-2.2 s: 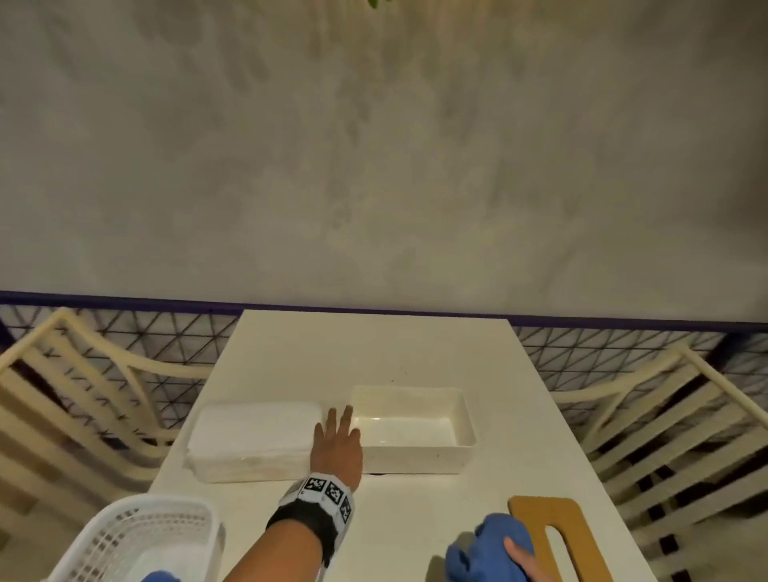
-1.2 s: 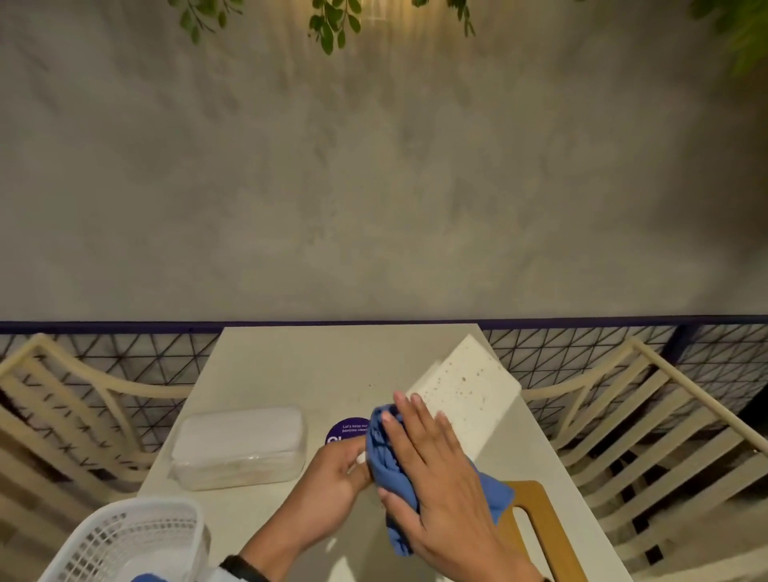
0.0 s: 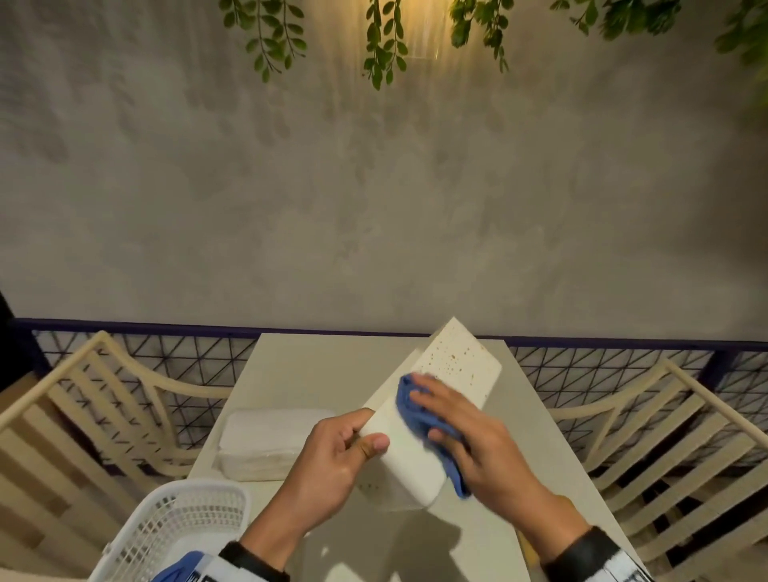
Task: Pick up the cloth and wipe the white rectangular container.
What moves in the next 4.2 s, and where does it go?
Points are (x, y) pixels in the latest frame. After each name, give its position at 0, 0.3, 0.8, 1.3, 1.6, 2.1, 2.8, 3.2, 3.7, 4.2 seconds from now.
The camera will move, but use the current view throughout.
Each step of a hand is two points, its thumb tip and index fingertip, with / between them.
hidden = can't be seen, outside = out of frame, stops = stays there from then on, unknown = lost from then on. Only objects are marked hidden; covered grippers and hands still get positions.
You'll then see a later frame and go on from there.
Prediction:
white rectangular container: (420, 418) (423, 400) (414, 403) (404, 422) (398, 420) (407, 425) (410, 428) (412, 414) (382, 414) (388, 427)
blue cloth: (428, 424) (409, 411) (399, 416) (416, 419) (414, 421) (400, 410) (399, 430) (395, 434) (399, 428) (400, 401)
left hand: (392, 433)/(392, 448) (379, 426)/(384, 425) (374, 422)/(373, 434) (357, 422)/(369, 424) (349, 423)/(360, 423) (362, 428)/(373, 428) (365, 444)/(363, 452) (350, 439)/(365, 435) (324, 430)/(340, 424) (347, 431)/(352, 435)
right hand: (419, 428)/(397, 393) (408, 411)/(389, 380) (395, 417)/(380, 383) (409, 427)/(389, 401) (417, 418)/(389, 401) (392, 417)/(374, 391) (374, 445)/(359, 382) (395, 450)/(369, 399) (400, 447)/(367, 417) (389, 420)/(365, 386)

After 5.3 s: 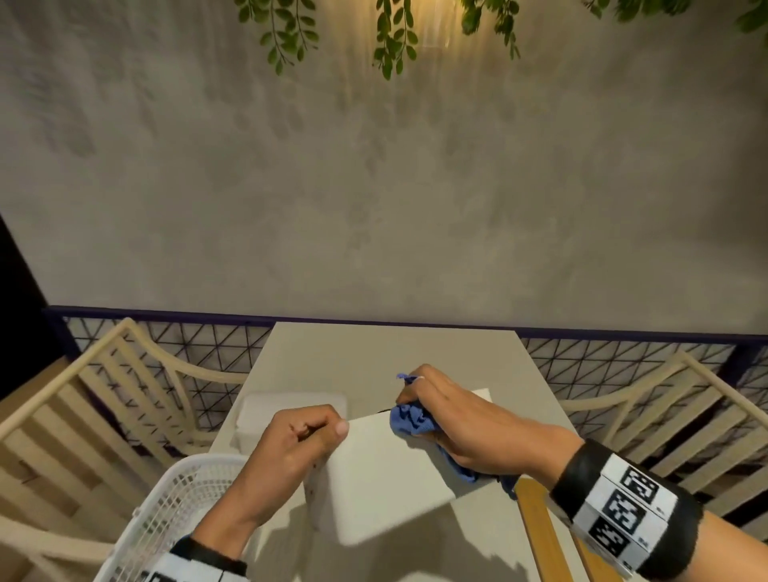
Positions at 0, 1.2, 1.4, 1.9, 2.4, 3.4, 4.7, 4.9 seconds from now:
white rectangular container: (396, 468) (421, 414) (414, 422) (400, 421) (413, 412) (412, 412) (376, 429) (385, 422)
blue cloth: (422, 426) (434, 421) (433, 376) (441, 403) (418, 406) (443, 431) (426, 371) (412, 422)
left hand: (360, 435)/(343, 458) (378, 408)/(389, 413) (367, 410)/(381, 419) (358, 400)/(381, 403) (371, 392)/(390, 404) (364, 399)/(391, 407) (338, 407)/(361, 410) (334, 404)/(360, 414)
right hand: (419, 417)/(401, 407) (422, 415)/(392, 388) (427, 393)/(403, 373) (441, 414)/(411, 392) (416, 409)/(391, 396) (395, 426)/(384, 418) (441, 391)/(407, 361) (376, 432)/(349, 415)

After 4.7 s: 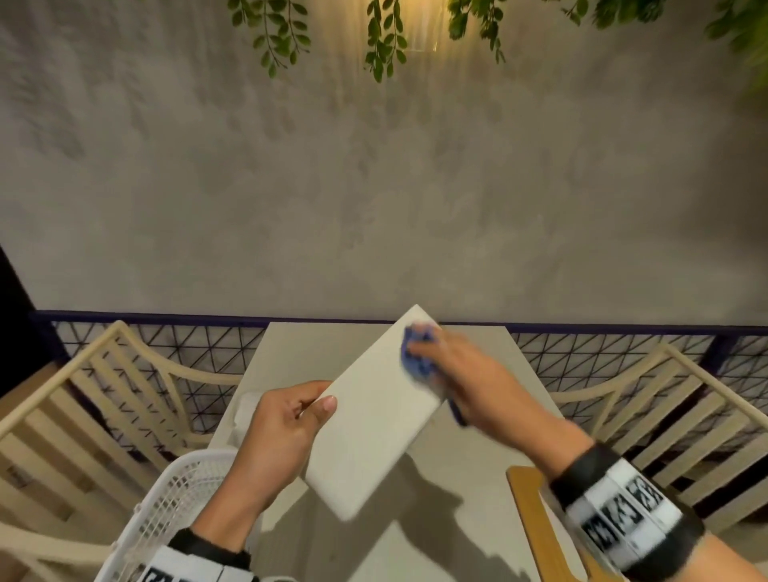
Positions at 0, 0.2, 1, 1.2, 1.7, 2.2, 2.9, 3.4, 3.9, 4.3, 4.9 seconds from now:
white rectangular container: (376, 412) (384, 405) (369, 396) (377, 392) (375, 387) (376, 387) (381, 404) (405, 470) (398, 414) (383, 412) (384, 394)
blue cloth: (421, 358) (410, 405) (396, 336) (382, 381) (394, 384) (392, 399) (478, 324) (403, 411) (418, 357) (406, 396) (392, 416)
left hand: (339, 393)/(361, 393) (335, 391)/(360, 398) (329, 374)/(356, 381) (333, 371)/(357, 381) (330, 364)/(343, 383) (327, 366)/(349, 374) (313, 391)/(334, 387) (378, 438)/(382, 441) (372, 382)/(371, 403) (356, 388)/(363, 398) (346, 384)/(351, 394)
right hand: (436, 377)/(403, 348) (376, 415)/(349, 400) (389, 353)/(375, 327) (355, 384)/(339, 360) (361, 388)/(344, 382) (401, 402)/(376, 399) (464, 302)/(439, 290) (404, 403)/(392, 391) (406, 378)/(392, 353) (389, 401)/(375, 374) (380, 419)/(364, 368)

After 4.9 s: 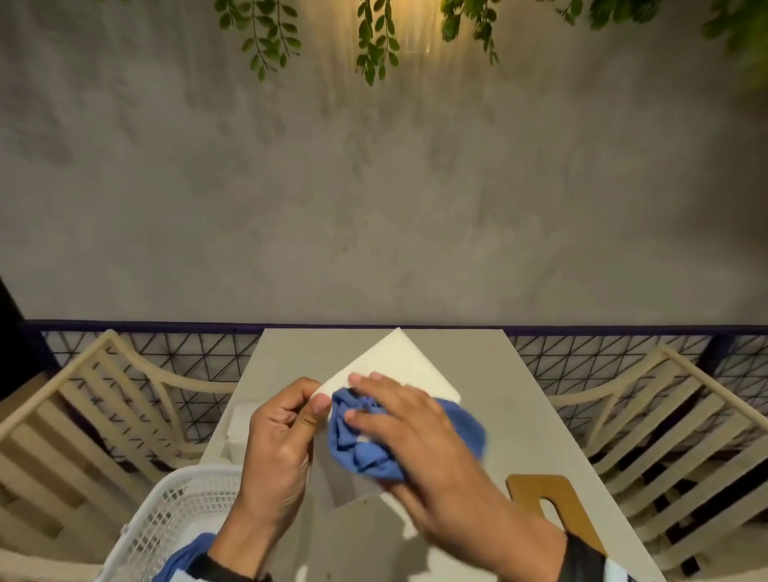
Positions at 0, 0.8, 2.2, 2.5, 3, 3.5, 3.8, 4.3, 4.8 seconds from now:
white rectangular container: (378, 414) (386, 431) (411, 437) (412, 438) (428, 423) (414, 433) (405, 447) (452, 405) (441, 417)
blue cloth: (386, 438) (413, 410) (423, 379) (432, 391) (453, 450) (466, 384) (461, 378) (415, 391) (422, 410)
left hand: (337, 406)/(343, 413) (349, 405)/(355, 420) (376, 400)/(391, 416) (385, 393)/(385, 419) (385, 395)/(378, 414) (358, 408)/(342, 428) (345, 414)/(327, 431) (417, 423)/(419, 418) (396, 431)/(389, 421)
right hand: (373, 441)/(356, 388) (399, 401)/(370, 372) (429, 403)/(404, 371) (439, 407)/(414, 381) (434, 451)/(401, 439) (457, 349)/(436, 339) (453, 360)/(432, 347) (406, 402)/(386, 374) (420, 421)/(395, 392)

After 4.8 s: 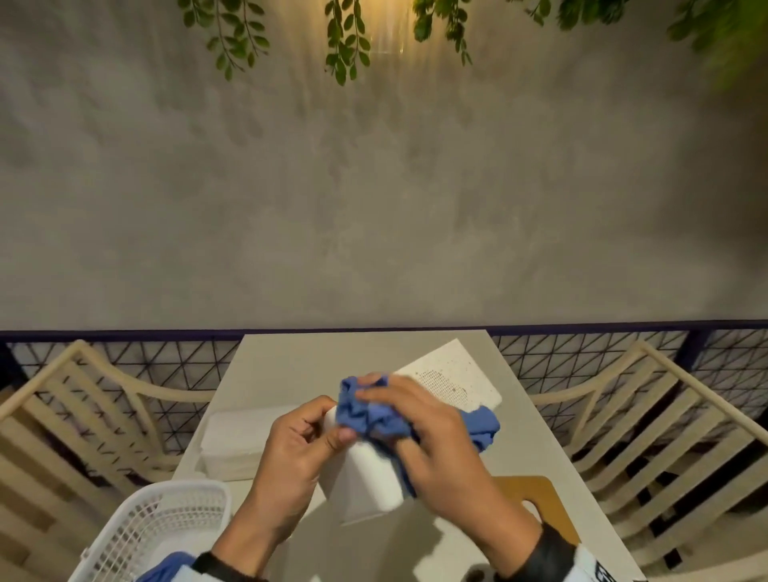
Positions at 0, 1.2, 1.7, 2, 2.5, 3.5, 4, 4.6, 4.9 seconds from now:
white rectangular container: (408, 427) (390, 412) (383, 408) (374, 404) (363, 413) (361, 438) (369, 425) (354, 448) (350, 472)
blue cloth: (390, 420) (373, 420) (357, 409) (358, 445) (409, 412) (384, 380) (375, 456) (388, 385) (384, 402)
left hand: (358, 446)/(355, 433) (341, 420)/(340, 428) (330, 410)/(339, 410) (315, 408)/(323, 415) (310, 416)/(313, 427) (312, 428)/(311, 447) (293, 424)/(295, 436) (305, 439)/(296, 463) (314, 442)/(301, 466)
right hand: (388, 431)/(361, 403) (383, 410)/(347, 374) (365, 408)/(336, 370) (369, 447)/(328, 413) (419, 425)/(382, 391) (382, 391)/(359, 357) (387, 467)/(334, 438) (391, 381)/(366, 354) (383, 412)/(366, 391)

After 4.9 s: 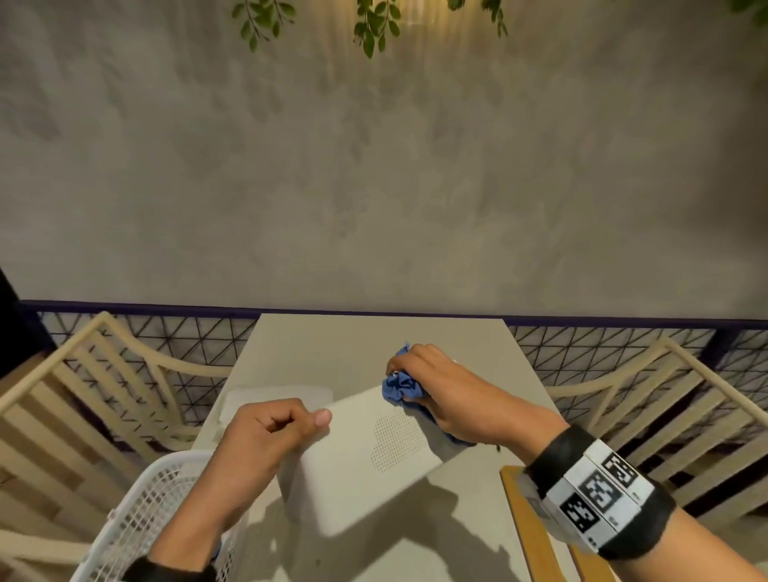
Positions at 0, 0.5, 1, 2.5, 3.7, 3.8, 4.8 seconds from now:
white rectangular container: (370, 454) (400, 410) (382, 439) (383, 434) (381, 437) (381, 441) (431, 475)
blue cloth: (404, 386) (441, 393) (453, 393) (420, 428) (415, 437) (403, 455) (425, 420)
left hand: (337, 422)/(322, 445) (368, 376)/(368, 388) (363, 391)/(368, 402) (352, 392)/(358, 406) (334, 399)/(342, 409) (335, 399)/(339, 412) (421, 475)/(429, 440)
right hand: (403, 396)/(387, 375) (407, 391)/(387, 367) (434, 386)/(413, 354) (408, 450)/(368, 433) (374, 440)/(353, 437) (375, 452)/(348, 450) (441, 416)/(404, 400)

